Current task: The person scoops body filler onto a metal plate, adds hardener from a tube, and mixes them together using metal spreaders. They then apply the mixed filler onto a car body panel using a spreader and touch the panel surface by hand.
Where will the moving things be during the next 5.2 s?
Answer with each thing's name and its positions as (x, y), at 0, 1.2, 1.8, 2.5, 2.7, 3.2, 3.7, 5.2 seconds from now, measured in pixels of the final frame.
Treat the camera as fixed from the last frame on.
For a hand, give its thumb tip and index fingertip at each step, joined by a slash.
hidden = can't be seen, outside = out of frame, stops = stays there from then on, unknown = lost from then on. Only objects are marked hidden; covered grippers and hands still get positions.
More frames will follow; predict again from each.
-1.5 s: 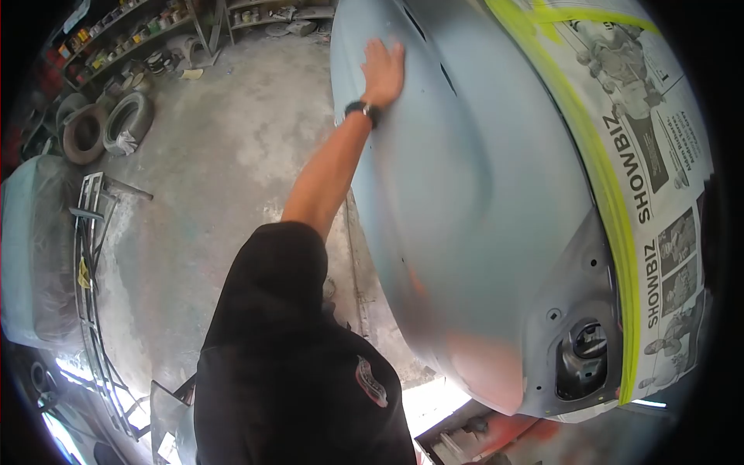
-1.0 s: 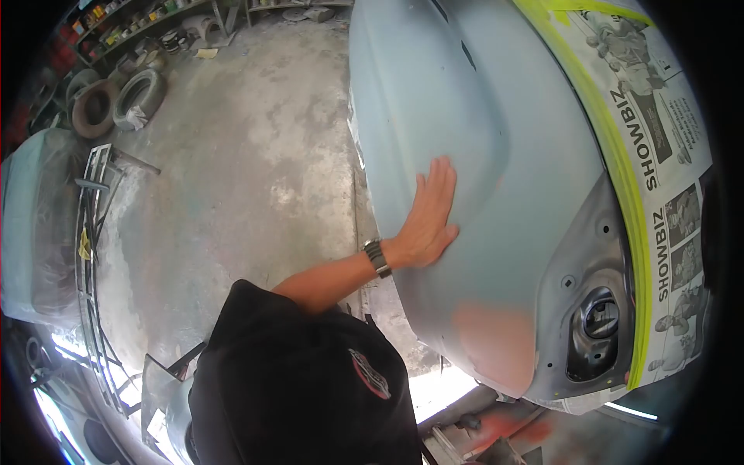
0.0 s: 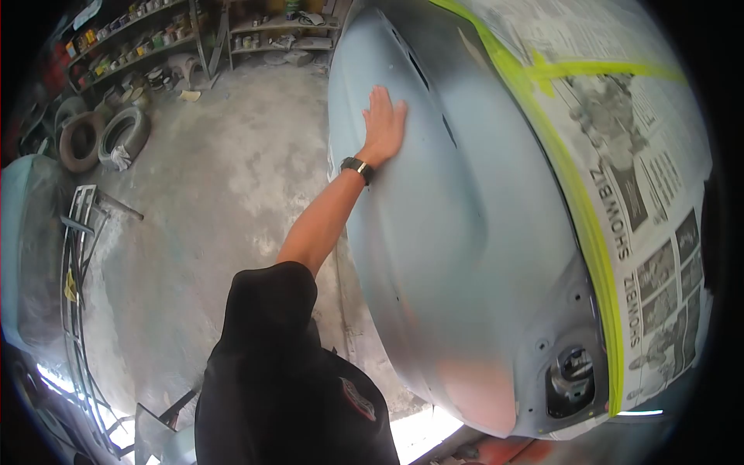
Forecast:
left hand: (403, 104)/(378, 87) (428, 209)/(408, 160) (444, 293)/(448, 230) (361, 105)/(345, 103) (373, 148)/(354, 136) (513, 111)/(455, 59) (527, 340)/(518, 263) (391, 403)/(415, 373)
right hand: (497, 417)/(504, 415) (482, 462)/(488, 461) outside outside outside outside outside outside

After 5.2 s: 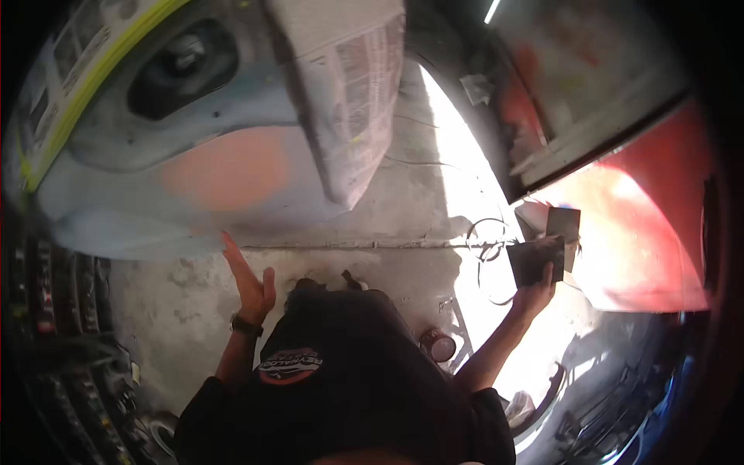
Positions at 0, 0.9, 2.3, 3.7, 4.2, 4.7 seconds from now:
dark metal spreader: (535, 260) (535, 196) (500, 96) (533, 165) (539, 155) (546, 194)
silver metal spreader with pink filler spot: (563, 231) (544, 169) (477, 73) (515, 179) (545, 199) (537, 233)
left hand: (269, 265)/(232, 238) (601, 102)/(609, 54) (654, 97)/(653, 73) (522, 192)/(514, 179) (552, 209)/(540, 202) (544, 252)/(531, 236)
right hand: (552, 265)/(550, 253) (546, 197)/(541, 195) (509, 88)/(500, 89) (537, 153)/(526, 158) (541, 153)/(540, 168) (549, 184)/(547, 201)

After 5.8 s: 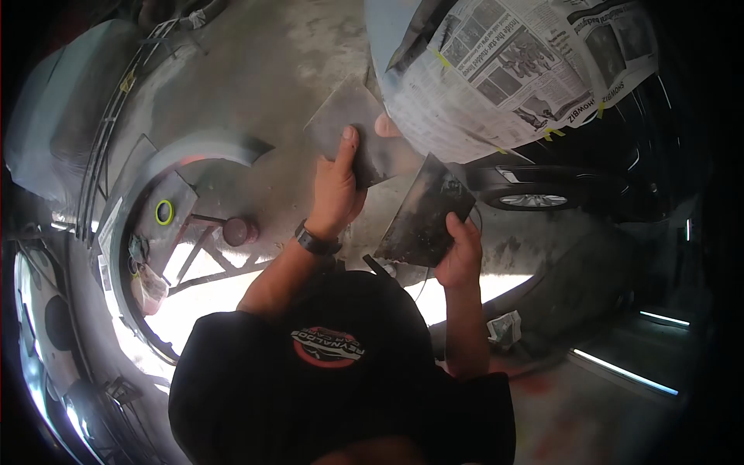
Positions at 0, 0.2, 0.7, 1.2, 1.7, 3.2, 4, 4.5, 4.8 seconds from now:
dark metal spreader: (425, 216) (430, 223) (436, 215) (445, 203) (434, 203) (484, 290) (529, 370) (596, 330) (624, 317)
silver metal spreader with pink filler spot: (358, 135) (384, 153) (387, 168) (398, 193) (357, 151) (435, 227) (571, 309) (624, 281) (633, 299)
left hand: (346, 127)/(363, 118) (379, 149)/(393, 140) (385, 162)/(398, 163) (391, 183)/(390, 208) (344, 130)/(368, 144) (430, 216)/(433, 214) (572, 303)/(576, 297) (625, 282)/(621, 280) (637, 295)/(630, 297)
right hand: (449, 214)/(440, 198) (443, 216)/(438, 203) (449, 228)/(442, 207) (437, 230)/(427, 198) (427, 229)/(412, 197) (486, 291)/(488, 282) (534, 377)/(534, 375) (596, 332)/(597, 332) (622, 322)/(624, 322)

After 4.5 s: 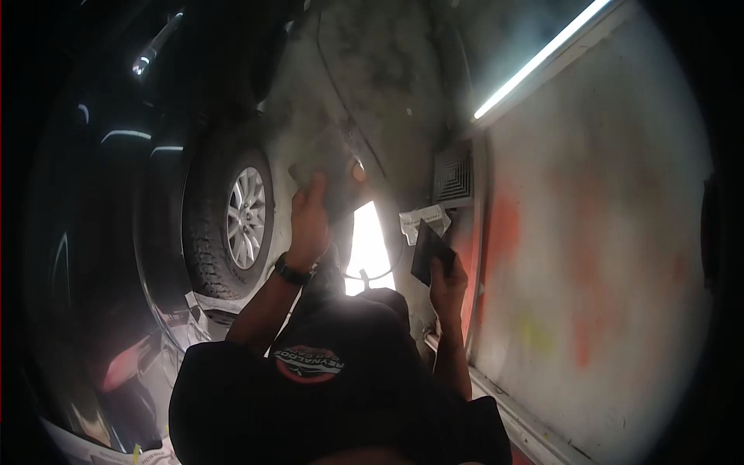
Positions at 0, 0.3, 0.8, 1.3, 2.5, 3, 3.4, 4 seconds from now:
dark metal spreader: (431, 255) (431, 133) (457, 24) outside outside outside outside outside
silver metal spreader with pink filler spot: (330, 174) (394, 78) (437, 6) outside outside outside outside outside
left hand: (328, 186)/(330, 175) (383, 69)/(389, 81) outside/(433, 7) outside outside outside outside outside
right hand: (435, 262)/(439, 247) (443, 149)/(444, 132) (465, 38)/(464, 23) outside outside outside outside outside

